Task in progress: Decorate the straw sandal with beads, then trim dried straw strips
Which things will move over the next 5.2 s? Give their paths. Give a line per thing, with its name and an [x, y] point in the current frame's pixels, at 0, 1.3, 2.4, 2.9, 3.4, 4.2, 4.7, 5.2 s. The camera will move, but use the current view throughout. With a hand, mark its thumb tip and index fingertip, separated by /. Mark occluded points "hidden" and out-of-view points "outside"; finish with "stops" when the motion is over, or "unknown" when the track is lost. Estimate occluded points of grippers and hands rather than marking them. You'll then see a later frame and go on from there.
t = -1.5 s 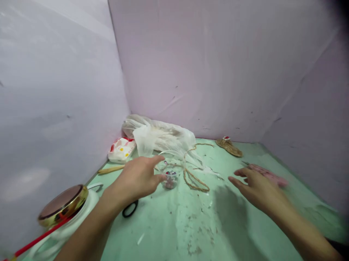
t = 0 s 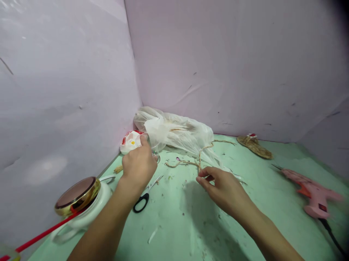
braided straw cord: [199, 164] [205, 176] [224, 140] [251, 163] [301, 137] [347, 108] stops
beaded straw sandal: [255, 146] [255, 146] [255, 146] [255, 146] [255, 146] [255, 146] [249, 141] [243, 135]
left hand: [153, 154]/[143, 139] [173, 174]/[172, 174] [235, 131]/[230, 127] [252, 146]/[252, 148] [254, 118]/[258, 117] [238, 147]/[238, 148] [239, 173]/[242, 177] [233, 174]/[239, 179]
right hand: [201, 177]/[200, 180] [163, 233]/[164, 235] [285, 161]/[276, 163] [266, 154]/[266, 139] outside/[343, 119] [309, 135]/[312, 129] unknown

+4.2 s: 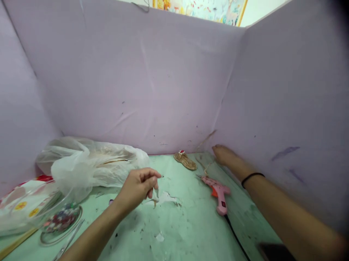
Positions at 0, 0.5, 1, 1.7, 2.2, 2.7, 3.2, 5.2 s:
beaded straw sandal: [185, 160] [181, 158] [176, 156] [170, 163] [173, 166] [171, 161] stops
left hand: [159, 178]/[160, 179] [160, 211]/[164, 214] [155, 215]/[162, 217] [151, 181]/[154, 180] [150, 186]/[152, 185] [151, 187]/[152, 186] [66, 159]/[75, 159] [97, 159]/[96, 157]

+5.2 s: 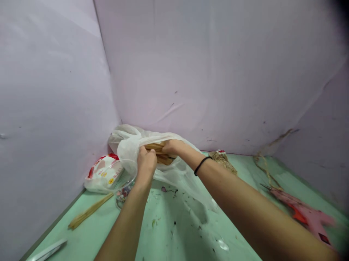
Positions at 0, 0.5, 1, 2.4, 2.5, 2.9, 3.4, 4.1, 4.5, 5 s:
white plastic bag of straw: [147, 149] [148, 149] [159, 161] stops
bundle of dried straw strips: [160, 152] [167, 152] [168, 164] outside outside hidden hidden hidden hidden outside
dark clump of fibers: hidden [186, 153] [180, 174] hidden hidden hidden hidden hidden hidden hidden
black-handled scissors: hidden hidden hidden hidden hidden hidden hidden [125, 240] [124, 221] [125, 218]
left hand: [152, 145]/[149, 143] [154, 144]/[159, 144] [158, 146]/[162, 146] [168, 233]/[173, 226] unknown

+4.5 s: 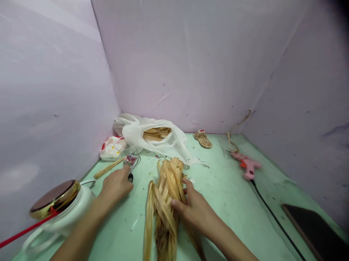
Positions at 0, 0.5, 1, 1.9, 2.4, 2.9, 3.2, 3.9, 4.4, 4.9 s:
bundle of dried straw strips: [168, 203] [151, 176] stops
black-handled scissors: [131, 174] [132, 164] [165, 177] [187, 203] [188, 204] [189, 205] [174, 192] [134, 160] [171, 190] [171, 195]
dried straw strip: hidden [171, 182] [198, 199] [222, 208] [212, 205] [213, 206] [210, 205] [168, 201] [211, 181] hidden
dried straw strip: [158, 182] [158, 182] [158, 182] [158, 182] [158, 182] [158, 182] [158, 182] [167, 198] [210, 199] [203, 191]
left hand: [124, 183]/[130, 174] [135, 163]/[134, 159] [176, 181]/[166, 171] [187, 221]/[193, 211] unknown
right hand: [174, 201]/[182, 180] [175, 190]/[173, 186] [206, 208]/[202, 208] [207, 183]/[208, 191] [199, 192]/[204, 203] [202, 190]/[205, 202] [199, 190]/[202, 199] [152, 174]/[156, 174] [201, 173]/[201, 182] [199, 190]/[202, 200]

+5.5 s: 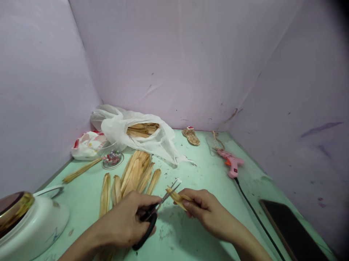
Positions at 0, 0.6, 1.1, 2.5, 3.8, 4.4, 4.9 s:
black-handled scissors: [155, 210] [152, 197] [145, 189] [135, 177] [158, 208] [158, 210] [135, 178]
dried straw strip: hidden hidden [209, 210] [177, 222] hidden hidden hidden
dried straw strip: [187, 206] [203, 209] [197, 187] [190, 234] hidden hidden hidden
dried straw strip: [154, 181] [154, 181] [154, 181] [141, 201] [182, 199] [182, 200] hidden
left hand: [155, 225]/[166, 218] [157, 210]/[160, 194] [157, 191]/[152, 180] [137, 183]/[139, 175] [159, 223]/[165, 223] [163, 227]/[168, 227] [131, 189]/[136, 175]
right hand: [181, 202]/[187, 217] [187, 191]/[190, 201] [220, 172]/[225, 167] [153, 179]/[158, 181] [175, 197]/[186, 208] [177, 198]/[190, 208] [170, 215]/[181, 219]

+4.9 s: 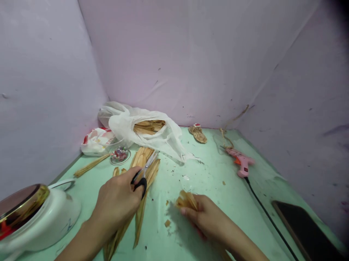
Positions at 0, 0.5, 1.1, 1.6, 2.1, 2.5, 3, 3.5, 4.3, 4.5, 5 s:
black-handled scissors: [143, 174] [147, 176] [177, 209] [169, 205] [169, 209] [169, 213] [117, 167] [119, 167] [166, 187] [163, 188] [169, 200]
dried straw strip: [140, 210] [141, 215] [188, 206] [191, 190] [189, 195] [189, 196] hidden hidden hidden hidden hidden
dried straw strip: [114, 198] [114, 198] [114, 198] [114, 198] [114, 198] [114, 198] [114, 198] [111, 215] [186, 215] [191, 204] [190, 192]
left hand: [139, 185]/[144, 172] [144, 183]/[148, 171] [187, 223]/[181, 206] [165, 223]/[173, 219] [171, 228]/[177, 230] [172, 234]/[177, 227] [116, 171]/[114, 172] [115, 175]/[118, 172] [176, 197]/[168, 183] [172, 199]/[166, 184] [171, 217]/[173, 213]
right hand: [179, 213]/[189, 216] [180, 199]/[192, 199] [190, 181]/[182, 184] [190, 190]/[196, 200] [188, 195]/[203, 206] [188, 196]/[204, 206] [183, 192]/[189, 197] [184, 194]/[189, 199] [177, 194]/[174, 201] [184, 188]/[182, 194] [187, 189]/[190, 199]

